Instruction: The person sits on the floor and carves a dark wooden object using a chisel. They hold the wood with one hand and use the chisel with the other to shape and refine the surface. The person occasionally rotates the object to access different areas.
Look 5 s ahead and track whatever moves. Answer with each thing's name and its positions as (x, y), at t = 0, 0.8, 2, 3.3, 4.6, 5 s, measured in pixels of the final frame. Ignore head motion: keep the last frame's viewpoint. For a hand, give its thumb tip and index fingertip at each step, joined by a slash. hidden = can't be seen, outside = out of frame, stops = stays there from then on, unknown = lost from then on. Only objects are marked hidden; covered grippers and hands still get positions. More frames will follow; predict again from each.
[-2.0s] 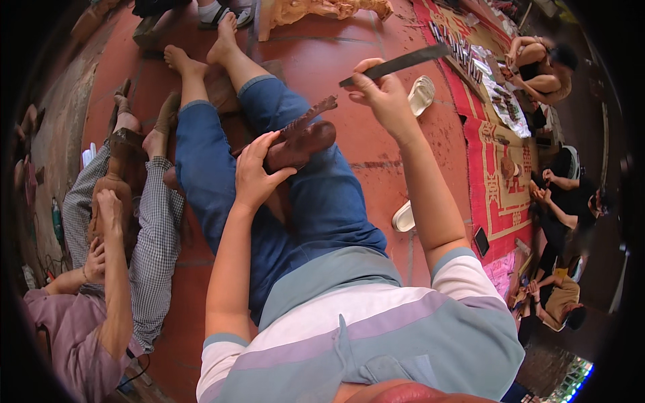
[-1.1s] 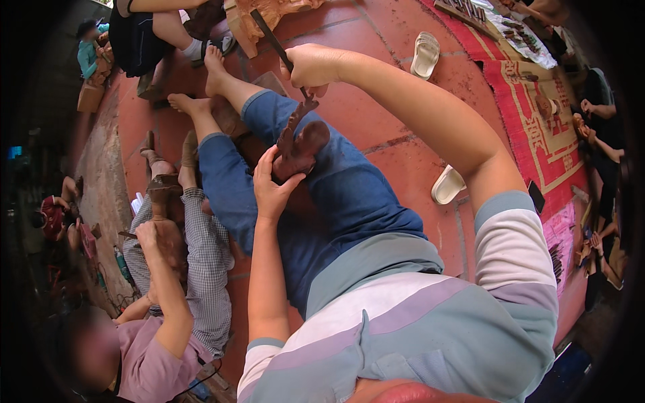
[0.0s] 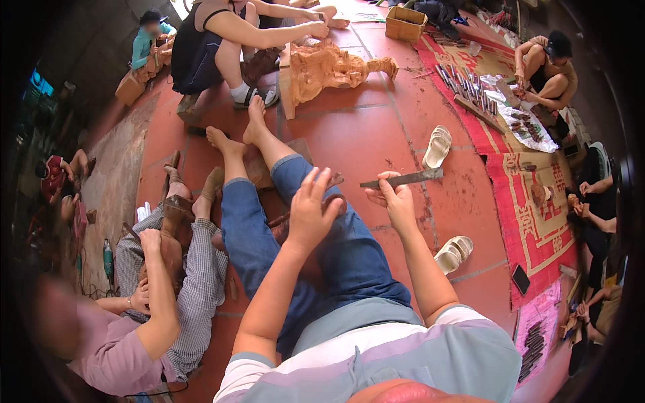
flat metal chisel: (401, 179) (382, 149) (388, 140) (371, 133) (357, 131) (367, 128)
left hand: (337, 200)/(326, 171) (325, 202)/(315, 195) stops
right hand: (378, 181)/(378, 177) (355, 166)/(357, 162) (356, 157)/(360, 153) (351, 158)/(350, 154) (345, 159)/(344, 158) (349, 157)/(348, 154)

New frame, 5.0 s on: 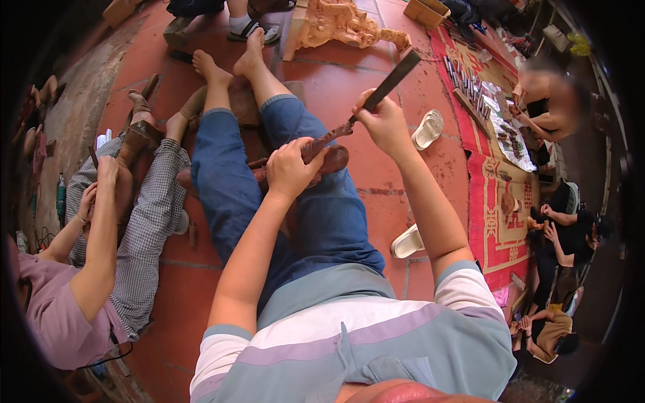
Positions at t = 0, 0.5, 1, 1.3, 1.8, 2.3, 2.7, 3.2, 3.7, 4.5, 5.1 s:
flat metal chisel: (386, 87) (357, 83) (345, 79) (398, 65) (409, 170) (377, 111) (373, 104) (355, 96) (354, 90) (351, 99) (353, 102)
left hand: (324, 152)/(312, 143) (322, 152)/(309, 142) (324, 174)/(311, 138) stops
right hand: (358, 109)/(358, 106) (346, 111)/(345, 109) (337, 112)/(338, 108) (375, 90)/(377, 88) (384, 173)/(387, 170) (346, 126)/(350, 121) (349, 122)/(353, 116) (339, 121)/(343, 115) (339, 115)/(346, 111) (339, 117)/(343, 111) (341, 121)/(341, 118)

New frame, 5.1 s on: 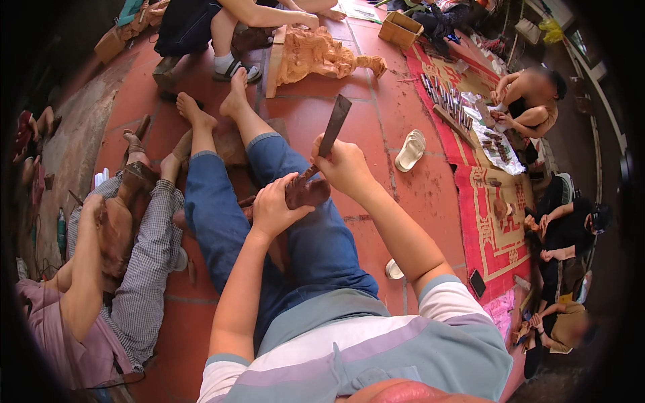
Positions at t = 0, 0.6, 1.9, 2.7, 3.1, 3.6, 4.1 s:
flat metal chisel: (330, 136) (333, 128) (347, 116) (323, 109) (388, 176) (360, 204) (336, 188)
dark carved wooden statue: (292, 196) (294, 198) (293, 198) (293, 196) (290, 195) (282, 193) (269, 195)
left hand: (309, 208)/(295, 174) (309, 208)/(295, 173) (311, 210)/(296, 175) (312, 208)/(297, 174) (310, 208)/(294, 173) (305, 207)/(286, 173) (288, 207)/(269, 175)
right hand: (320, 155)/(320, 153) (317, 154)/(322, 149) (321, 147)/(325, 146) (318, 142)/(321, 138) (364, 169)/(361, 164) (348, 189)/(338, 180) (325, 175)/(313, 160)

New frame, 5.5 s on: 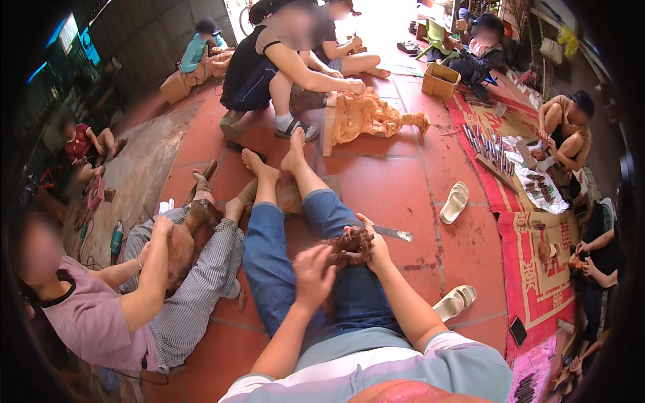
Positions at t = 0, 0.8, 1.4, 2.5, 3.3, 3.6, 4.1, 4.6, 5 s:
flat metal chisel: (381, 230) (377, 227) (379, 224) (401, 232) (339, 277) (334, 282) stops
left hand: (332, 269)/(328, 248) (255, 287)/(251, 286) (252, 289)/(247, 288) (245, 288)/(240, 286) (272, 229)/(259, 212) (272, 233)/(261, 220) (271, 233)/(262, 222) stops
right hand: (369, 221)/(358, 215) (365, 218)/(354, 209) (365, 215)/(358, 210) (380, 228)/(389, 223) (322, 288)/(326, 284) (316, 295)/(323, 291) stops

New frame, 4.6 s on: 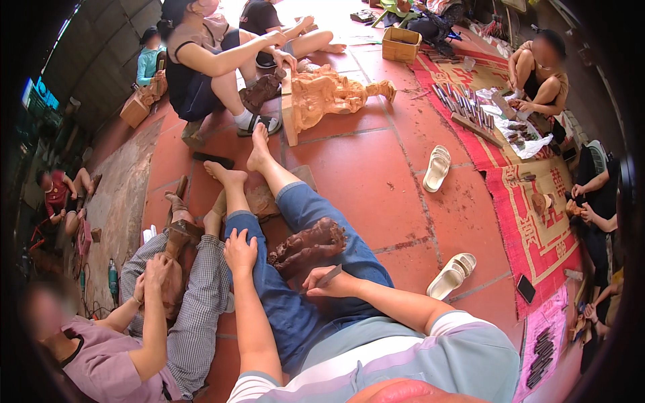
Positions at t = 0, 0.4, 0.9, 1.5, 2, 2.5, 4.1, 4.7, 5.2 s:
flat metal chisel: (324, 279) (325, 280) (326, 279) (326, 280) (325, 280) (327, 280) (378, 253) (381, 258) (369, 258)
right hand: (308, 294)/(315, 289) (310, 295)/(314, 289) (310, 296)/(314, 289) (310, 296)/(314, 289) (309, 296)/(313, 291) (311, 296)/(315, 291) (364, 254)/(364, 256) (361, 261)/(371, 256) (354, 262)/(360, 258)

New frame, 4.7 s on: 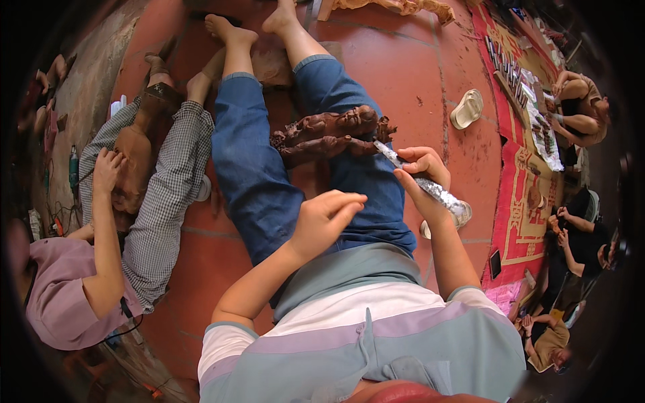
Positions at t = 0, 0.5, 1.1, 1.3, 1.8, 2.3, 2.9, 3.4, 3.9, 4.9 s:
flat metal chisel: (418, 179) (402, 173) (398, 175) (403, 179) (394, 174) (404, 173) (402, 167) (401, 162) (415, 164) (403, 181)
left hand: (355, 205)/(363, 196) (379, 199)/(377, 152) (377, 201)/(371, 154) (378, 203)/(374, 156) (375, 202)/(361, 153) (382, 205)/(371, 154) (389, 208)/(364, 156) (389, 203)/(365, 150) (392, 207)/(380, 151) (387, 208)/(366, 156)
right hand: (393, 173)/(407, 171) (383, 171)/(392, 169) (381, 171)/(391, 170) (383, 171)/(391, 171) (376, 167)/(383, 167) (384, 168)/(391, 165) (376, 159)/(386, 159) (377, 155)/(384, 157) (391, 156)/(396, 157) (380, 170)/(385, 169)

